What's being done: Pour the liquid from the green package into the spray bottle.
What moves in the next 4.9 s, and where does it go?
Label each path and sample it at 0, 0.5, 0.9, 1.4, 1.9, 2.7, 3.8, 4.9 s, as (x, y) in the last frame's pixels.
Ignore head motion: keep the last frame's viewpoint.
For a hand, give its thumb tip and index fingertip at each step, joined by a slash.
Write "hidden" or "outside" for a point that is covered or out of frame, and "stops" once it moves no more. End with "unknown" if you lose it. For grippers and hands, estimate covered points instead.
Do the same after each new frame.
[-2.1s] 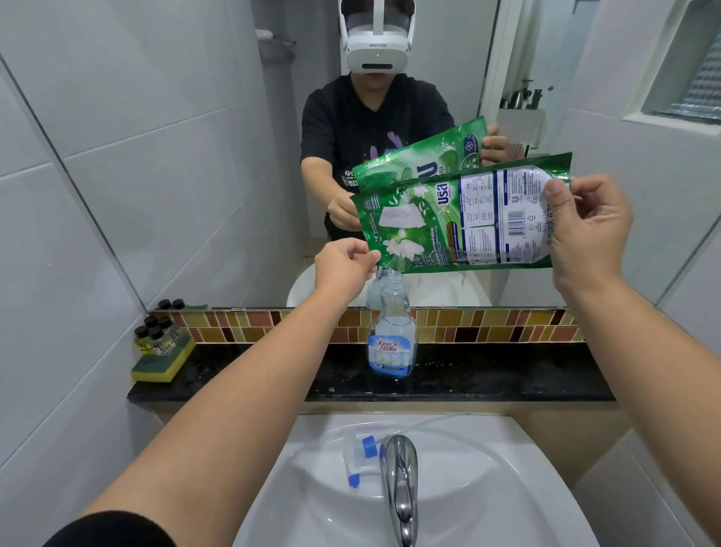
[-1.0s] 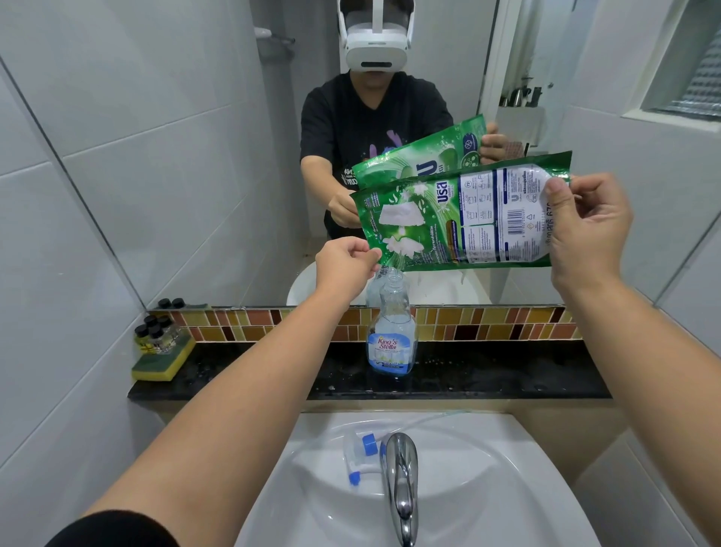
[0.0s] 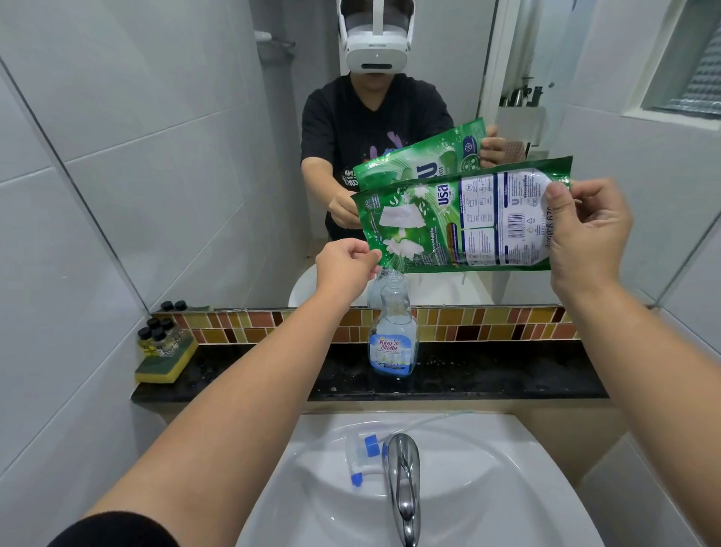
green refill pouch: (464, 219) (469, 228) (478, 246) (483, 254) (480, 258) (488, 268) (507, 314) (514, 316)
left hand: (376, 252)/(375, 258) (377, 253)/(376, 257) (383, 247)/(382, 252) (389, 239)/(387, 243) (386, 237)/(385, 242) (397, 243)/(395, 248) (482, 254)/(480, 262) (509, 259)/(506, 259)
right hand: (558, 176)/(568, 192) (565, 194)/(572, 210) (574, 235)/(577, 250) (573, 264)/(575, 276) (560, 274)/(561, 286) (566, 289)/(563, 294) (523, 372)/(516, 364) (509, 363)/(504, 365)

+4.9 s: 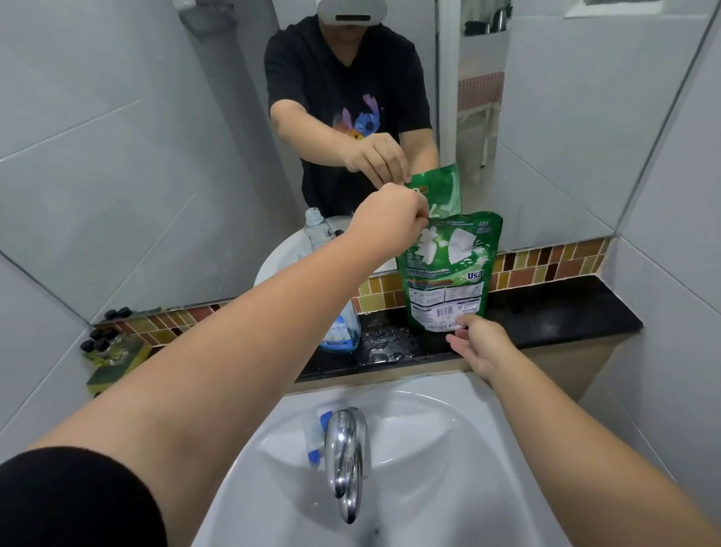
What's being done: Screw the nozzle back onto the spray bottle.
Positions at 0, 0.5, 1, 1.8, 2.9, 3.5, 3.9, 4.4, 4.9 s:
clear spray bottle with blue label: (341, 324) (341, 324) (341, 324) (341, 324) (333, 308) (331, 309) (332, 311) stops
white and blue spray nozzle: (318, 434) (318, 434) (318, 431) (298, 420) (230, 94) (243, 88) (289, 193) (303, 246) (280, 249)
left hand: (420, 213)/(421, 213) (329, 296)/(331, 289) (257, 385)/(254, 370) (246, 374)/(231, 350) (325, 280)/(314, 251) (323, 281)/(313, 255) (322, 285)/(311, 260) (327, 298)/(318, 278) (330, 302)/(319, 281)
right hand: (455, 321)/(454, 324) (408, 378)/(397, 369) (322, 422)/(323, 412) (306, 415)/(302, 402) (229, 133)/(227, 109) (239, 126)/(242, 104) (282, 217)/(280, 204) (285, 268)/(311, 257) (290, 234)/(261, 226)

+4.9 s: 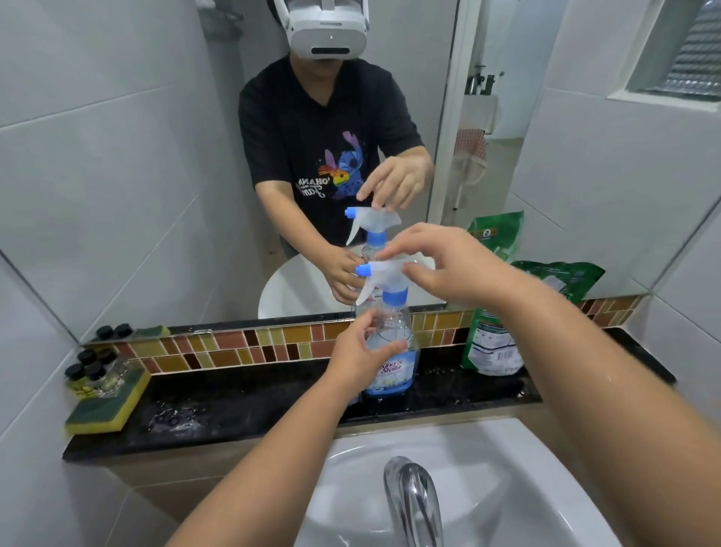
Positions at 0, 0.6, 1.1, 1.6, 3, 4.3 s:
clear spray bottle with blue label: (390, 351) (394, 354) (394, 353) (394, 352) (392, 351) (144, 380)
white and blue spray nozzle: (385, 279) (400, 286) (404, 292) (397, 284) (398, 279) (108, 310)
left hand: (406, 339)/(392, 314) (414, 348)/(404, 313) (414, 345)/(405, 310) (414, 343)/(403, 313) (411, 341)/(395, 319) (150, 367)/(136, 332)
right hand: (403, 264)/(374, 252) (407, 289)/(385, 272) (415, 262)/(381, 265) (379, 268)/(376, 265) (406, 270)/(376, 240) (73, 334)/(75, 290)

